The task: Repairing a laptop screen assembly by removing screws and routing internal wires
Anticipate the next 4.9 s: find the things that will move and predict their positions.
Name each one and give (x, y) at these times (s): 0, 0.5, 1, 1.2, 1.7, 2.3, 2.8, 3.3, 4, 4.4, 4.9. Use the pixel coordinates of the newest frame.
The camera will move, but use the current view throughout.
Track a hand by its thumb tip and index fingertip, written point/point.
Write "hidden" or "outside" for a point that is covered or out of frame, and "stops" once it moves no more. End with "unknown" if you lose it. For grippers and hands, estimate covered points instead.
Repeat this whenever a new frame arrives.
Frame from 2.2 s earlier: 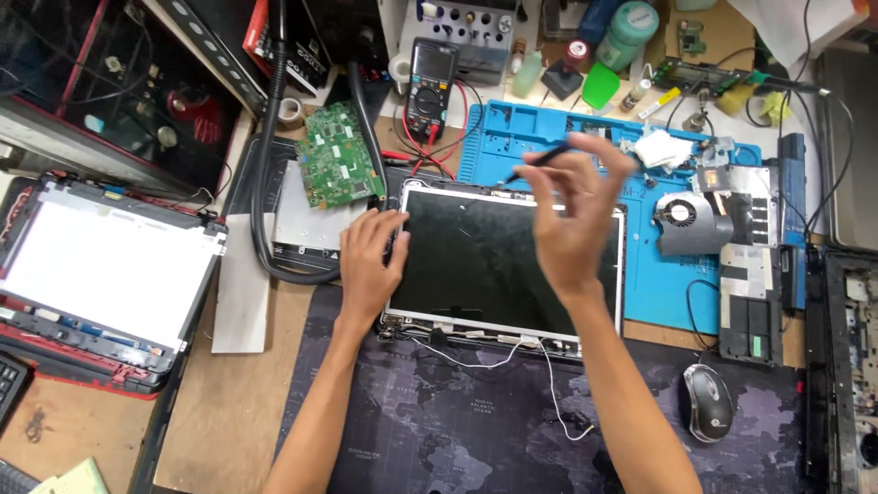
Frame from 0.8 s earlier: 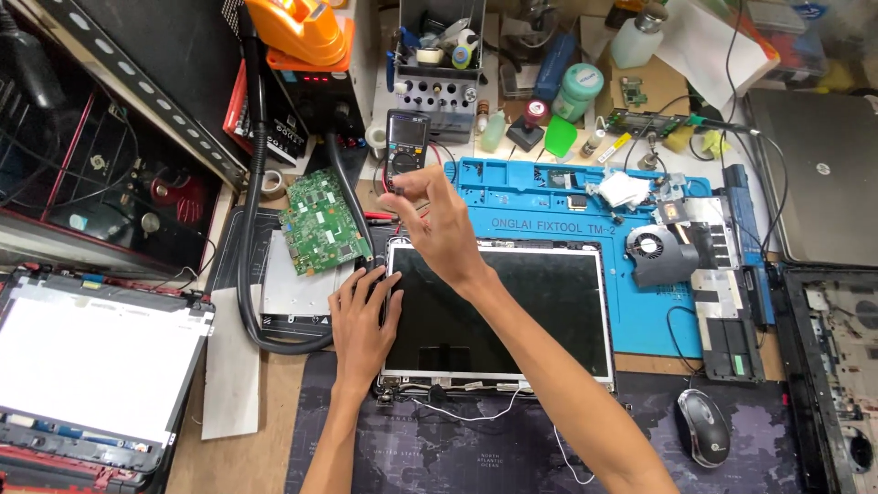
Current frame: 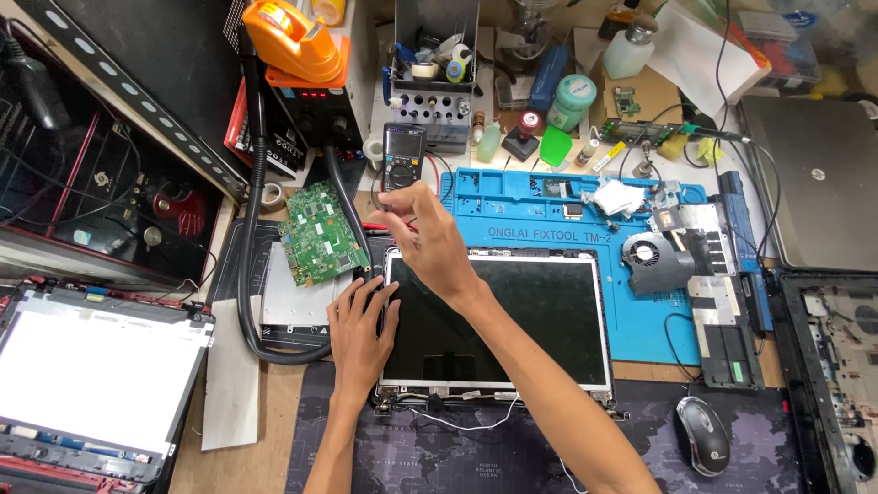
small black precision screwdriver: (388, 217) (393, 209) (389, 210) (392, 210) (390, 209) (391, 210) (388, 212) (382, 214) (392, 224) (420, 183) (422, 164)
right hand: (381, 216)/(385, 202) (386, 207)/(384, 190) (383, 203)/(381, 190) (381, 206)/(385, 187) (385, 203)/(381, 184) (386, 205)/(381, 185) (380, 209)/(379, 190) (373, 210)/(376, 194) (401, 221)/(407, 210) (432, 188)/(447, 178) (427, 171)/(442, 163)

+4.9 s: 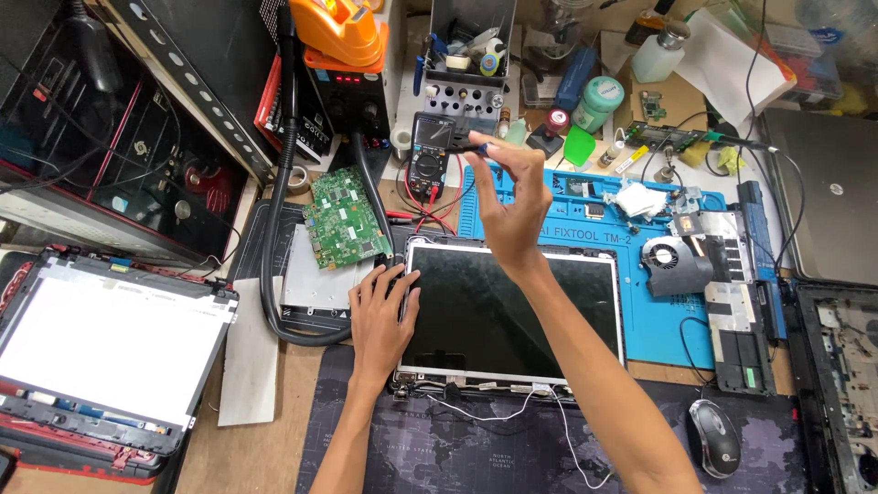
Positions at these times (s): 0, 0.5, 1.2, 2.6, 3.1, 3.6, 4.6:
laptop screen assembly with wires: (512, 313) (512, 313) (512, 313) (512, 313) (512, 313) (515, 314) (524, 280)
small black precision screwdriver: (466, 150) (454, 121) (438, 96) hidden hidden hidden hidden
left hand: (415, 290)/(417, 278) (416, 289)/(416, 277) (418, 289)/(418, 275) (386, 302)/(401, 280) (373, 313)/(386, 297) (422, 329)/(420, 308) (420, 285)/(430, 274)
right hand: (470, 157)/(487, 149) (454, 127)/(458, 126) (436, 107)/(432, 104) (606, 323)/(605, 306) (606, 329)/(610, 308) (620, 321)/(616, 315) (619, 286)/(625, 289)

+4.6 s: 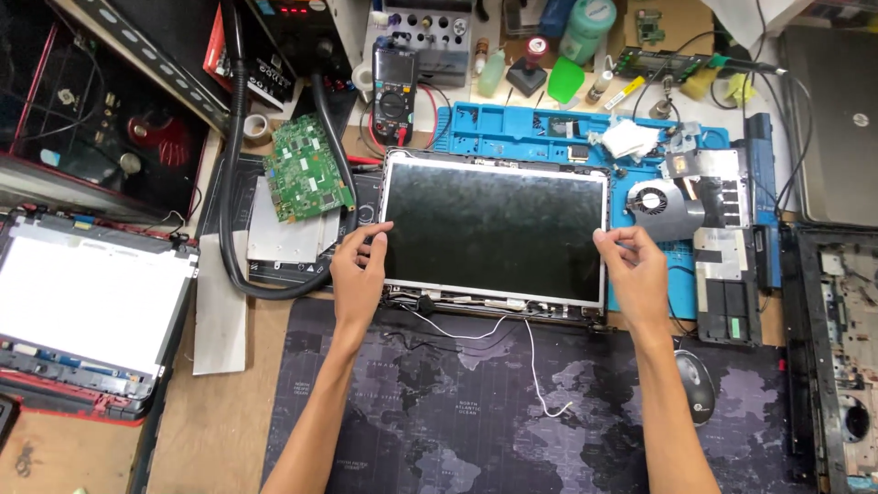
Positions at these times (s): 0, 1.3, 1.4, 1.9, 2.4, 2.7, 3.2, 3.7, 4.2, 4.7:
left hand: (380, 238)/(392, 227) (537, 314)/(538, 310) (536, 313)/(532, 312) (526, 309)/(524, 308) (526, 308)/(523, 309) (541, 312)/(538, 312) stops
right hand: (596, 235)/(604, 239) (560, 321)/(555, 309) (559, 322)/(555, 311) (541, 315)/(545, 312) (545, 313)/(551, 316) (556, 315)/(558, 317) (558, 325)/(557, 314) (552, 315)/(553, 313) stops

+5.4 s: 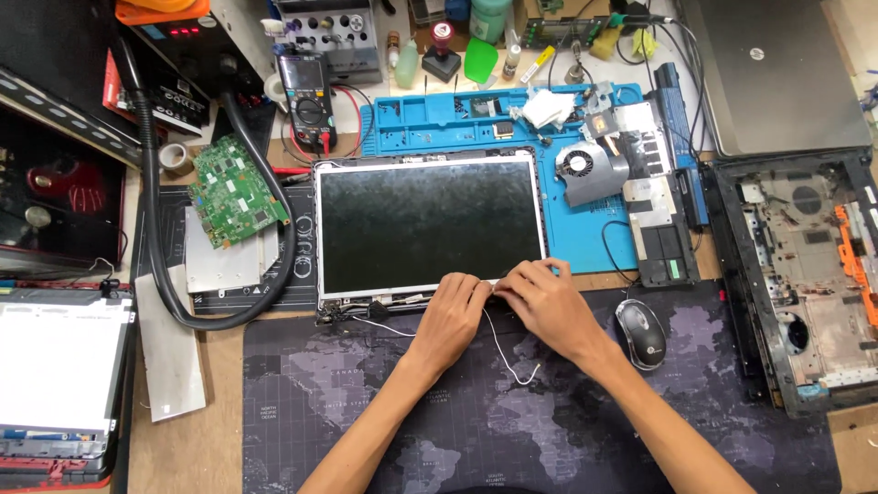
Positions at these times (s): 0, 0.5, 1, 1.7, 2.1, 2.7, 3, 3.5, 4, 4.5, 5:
left hand: (484, 290)/(485, 288) (492, 302)/(489, 301) (490, 307)/(487, 304) (493, 294)/(486, 296) (496, 292)/(488, 293) (489, 288)/(482, 292) stops
right hand: (503, 290)/(505, 290) (498, 290)/(503, 288) (500, 295)/(501, 292) (497, 286)/(504, 285) (495, 282)/(502, 282) (497, 284)/(502, 282) (502, 279)/(500, 280) (515, 295)/(512, 292) (513, 306)/(511, 297) (510, 300)/(508, 292) (500, 295)/(497, 292)

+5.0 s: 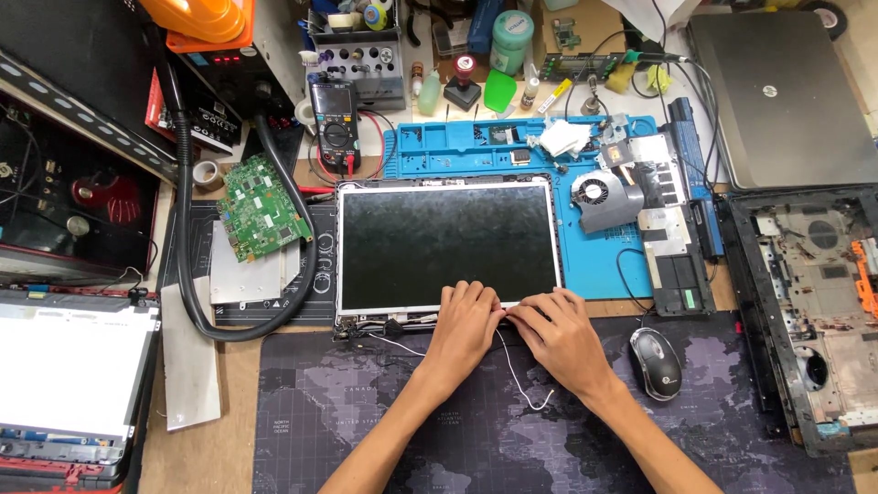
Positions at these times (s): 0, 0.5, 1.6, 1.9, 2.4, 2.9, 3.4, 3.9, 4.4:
left hand: (502, 315)/(493, 316) (503, 317)/(495, 315) (481, 321)/(489, 308) (482, 328)/(486, 315) (487, 327)/(485, 311) (486, 326)/(484, 311) (486, 325)/(484, 311) (483, 329)/(484, 312) (482, 334)/(486, 315)
right hand: (515, 316)/(512, 313) (514, 319)/(512, 316) (511, 332)/(506, 319) (510, 338)/(503, 318) (505, 344)/(506, 316) (504, 347)/(504, 317) (496, 346)/(498, 316) (494, 338)/(496, 317) (506, 343)/(495, 315)

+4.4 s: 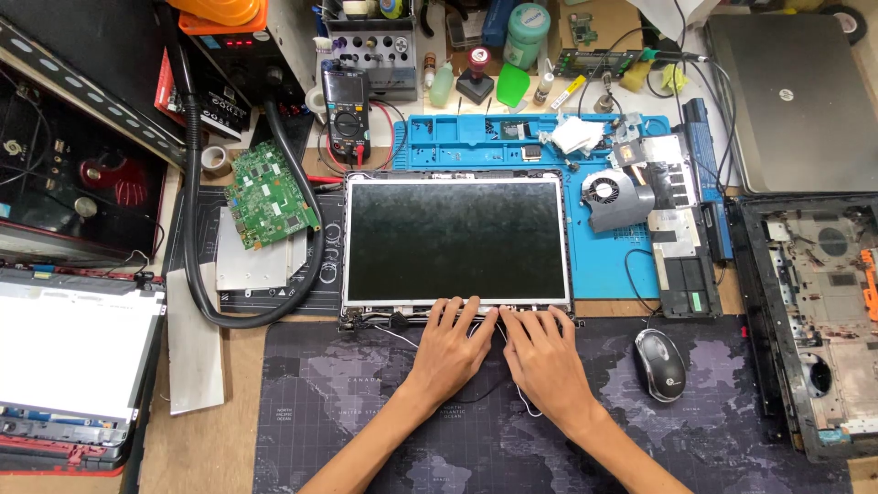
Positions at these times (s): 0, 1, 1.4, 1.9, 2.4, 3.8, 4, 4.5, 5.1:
left hand: (488, 330)/(493, 310) (478, 337)/(486, 313) (478, 342)/(482, 316) (449, 345)/(448, 320) (440, 332)/(447, 312) (424, 346)/(432, 323) (425, 340)/(425, 320) (421, 335)/(423, 319) (384, 232)/(374, 216)
right hand: (512, 339)/(502, 311) (509, 339)/(495, 313) (505, 339)/(494, 314) (507, 342)/(472, 312) (513, 335)/(461, 312) (493, 210)/(493, 186) (475, 188)/(476, 166) (460, 174)/(470, 174) (543, 283)/(541, 266)

